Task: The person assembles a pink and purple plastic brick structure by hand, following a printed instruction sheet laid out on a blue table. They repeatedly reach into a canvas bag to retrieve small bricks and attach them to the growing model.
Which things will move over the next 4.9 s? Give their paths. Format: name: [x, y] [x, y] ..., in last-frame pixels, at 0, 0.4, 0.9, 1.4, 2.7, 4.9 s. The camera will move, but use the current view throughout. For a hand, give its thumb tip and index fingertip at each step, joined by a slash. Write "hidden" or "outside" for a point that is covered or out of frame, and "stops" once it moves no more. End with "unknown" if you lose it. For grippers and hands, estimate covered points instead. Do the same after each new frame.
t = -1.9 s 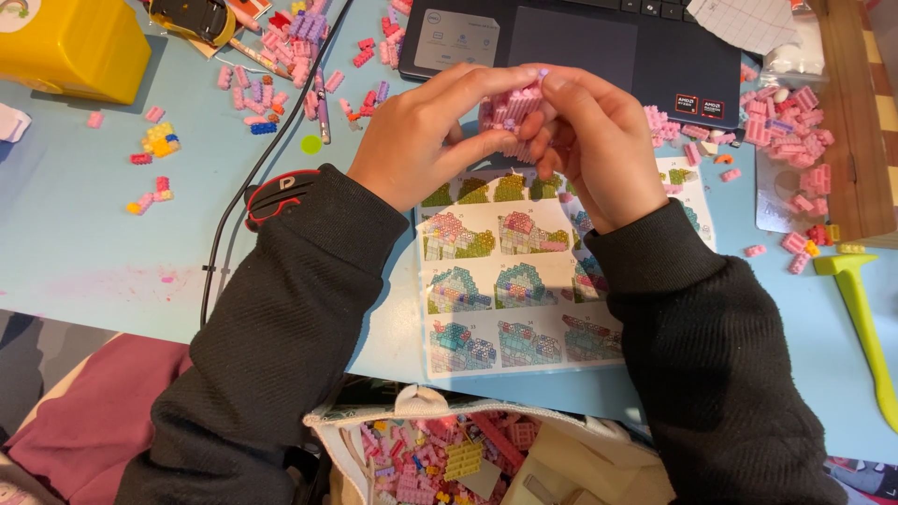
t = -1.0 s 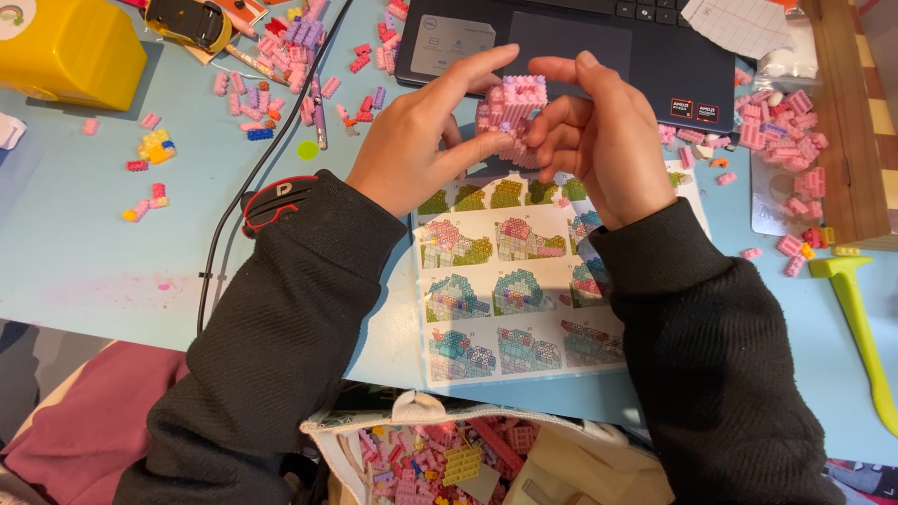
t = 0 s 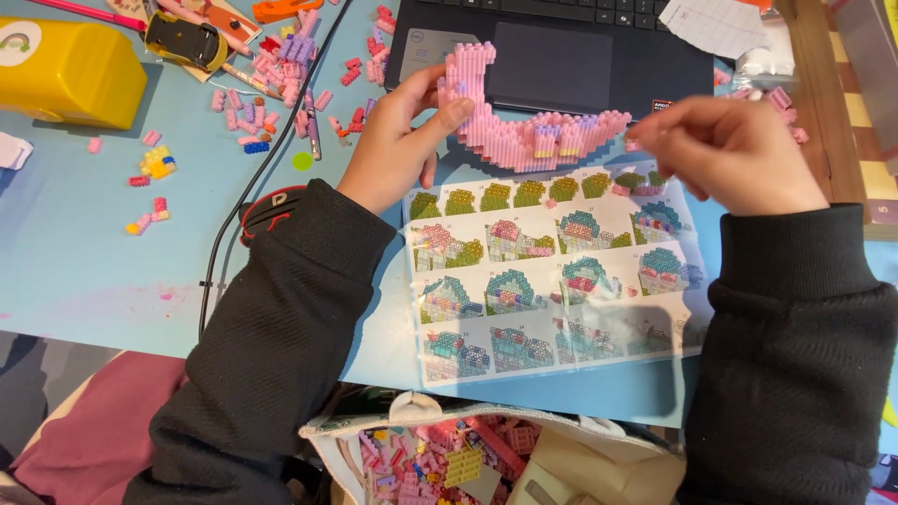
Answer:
left hand: [465, 103]/[463, 65] [462, 97]/[460, 58] [474, 121]/[470, 63] [422, 111]/[449, 52] [398, 121]/[417, 98] [473, 191]/[475, 197]
right hand: [657, 139]/[638, 140] [649, 186]/[648, 157] [637, 198]/[631, 163] [578, 243]/[564, 207] [597, 206]/[593, 191] unknown

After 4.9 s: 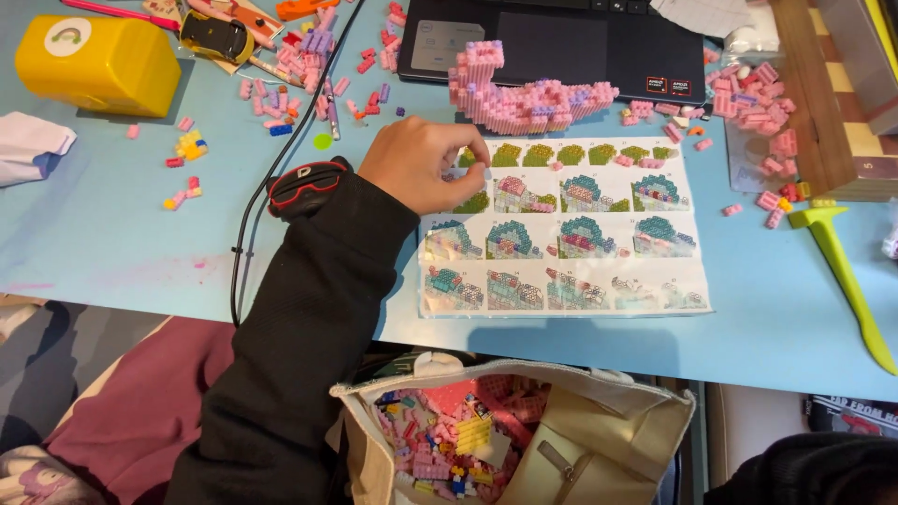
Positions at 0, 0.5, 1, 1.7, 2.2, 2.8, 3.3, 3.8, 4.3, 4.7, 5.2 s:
left hand: [477, 163]/[479, 168] [469, 166]/[469, 176] [480, 180]/[483, 184] [516, 215]/[516, 194] [532, 208]/[525, 201] [526, 205]/[527, 200] stops

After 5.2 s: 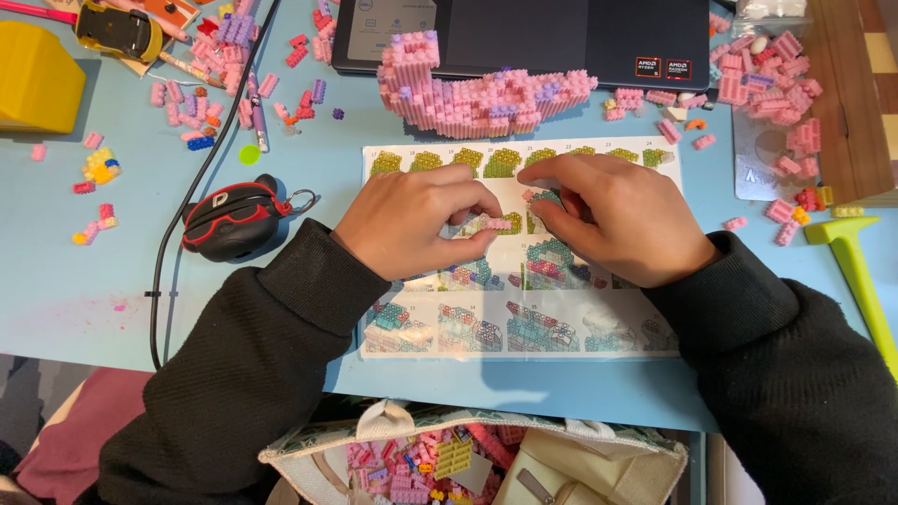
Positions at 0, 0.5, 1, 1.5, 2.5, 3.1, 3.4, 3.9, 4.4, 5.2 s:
left hand: [489, 228]/[489, 220] [489, 225]/[489, 223] [489, 228]/[491, 218] [411, 192]/[425, 179] outside outside outside/[265, 504] outside outside [137, 238]/[124, 171]
right hand: [537, 204]/[525, 179] [539, 206]/[532, 190] [541, 209]/[533, 185] [604, 174]/[595, 168] outside/[457, 440] [314, 253]/[306, 230] [271, 132]/[234, 91] [186, 93]/[169, 85] [176, 115]/[171, 113] [341, 240]/[352, 225]

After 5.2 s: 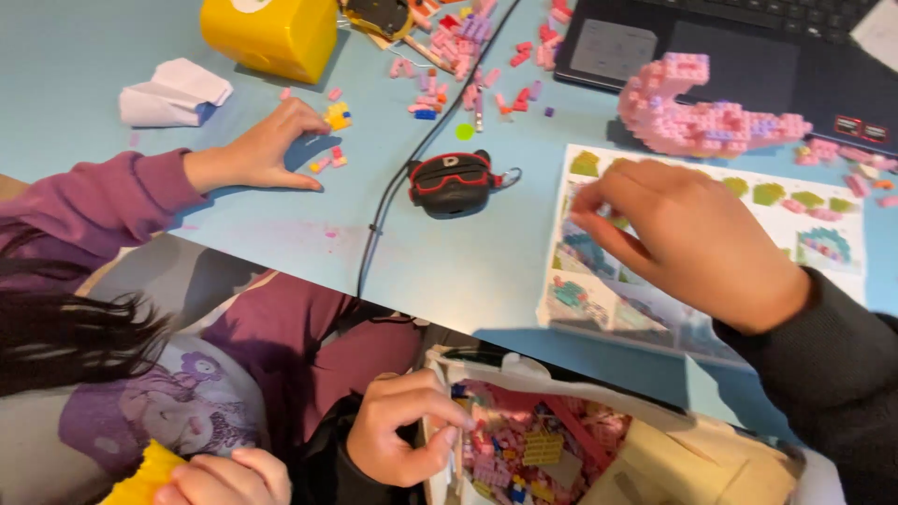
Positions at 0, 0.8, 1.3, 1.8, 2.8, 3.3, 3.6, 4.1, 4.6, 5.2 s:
canvas bag of bricks: [596, 446] [596, 446] [610, 483] [603, 467] [617, 489] [603, 502] [610, 484] [617, 488] [616, 486] [616, 478]
long pink brick: [578, 213] [685, 239] stops
left hand: [320, 187]/[328, 129] [376, 85]/[403, 71] [461, 443]/[463, 475] [460, 475]/[434, 492] [443, 496]/outside outside outside outside outside outside
right hand: [580, 218]/[585, 208] [736, 291]/[719, 264] [592, 504]/[575, 495] [527, 422]/[495, 395] outside [563, 477]/[561, 470] [540, 489]/[519, 441] [560, 502]/[544, 450] outside/[557, 466] [531, 435]/[551, 449]

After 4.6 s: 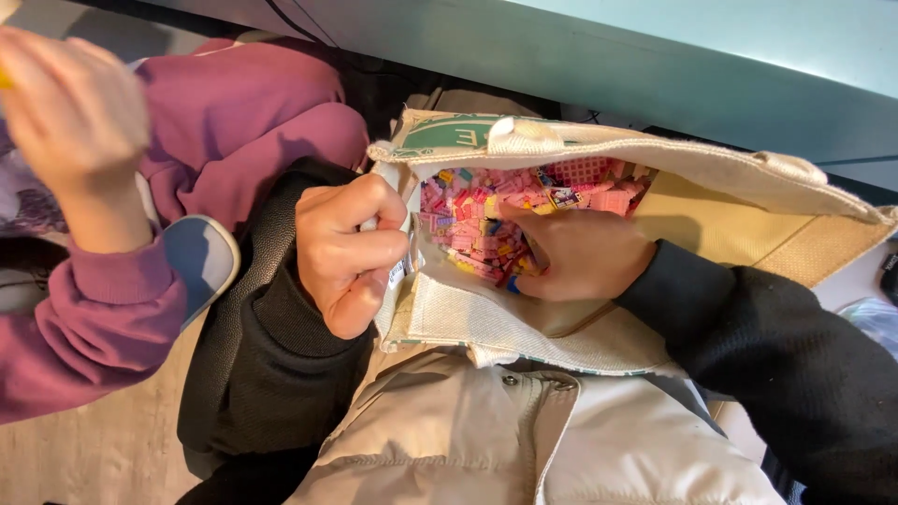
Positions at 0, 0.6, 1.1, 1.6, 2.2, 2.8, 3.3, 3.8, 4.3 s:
tiny purple brick: hidden hidden hidden [512, 239] [624, 210] outside outside outside outside
tiny light pink brick: hidden hidden hidden [510, 228] [638, 208] outside outside outside outside
left hand: [391, 268]/[370, 278] [404, 273]/[375, 282] [410, 278]/[380, 287] [413, 274]/[391, 290] [615, 224]/[626, 185] outside outside outside outside
right hand: [522, 275]/[527, 234] [500, 209]/[521, 220] [495, 204]/[524, 219] [522, 232]/[500, 234] [647, 222]/[634, 182] outside outside outside outside

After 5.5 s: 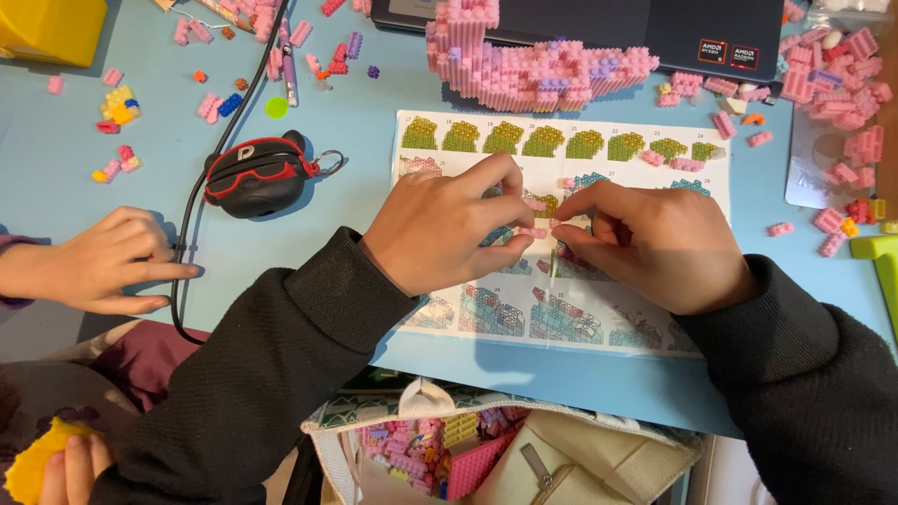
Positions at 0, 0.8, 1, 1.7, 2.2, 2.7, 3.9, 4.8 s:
tiny light pink brick: [554, 223] [543, 235] [542, 236] [540, 235] [540, 236] hidden hidden hidden
right hand: [565, 232]/[567, 219] [558, 245]/[546, 229] [560, 243]/[542, 229] [556, 238]/[539, 227] [558, 242]/[543, 227] [592, 232]/[547, 230] [573, 241]/[550, 232] [578, 226]/[540, 214]

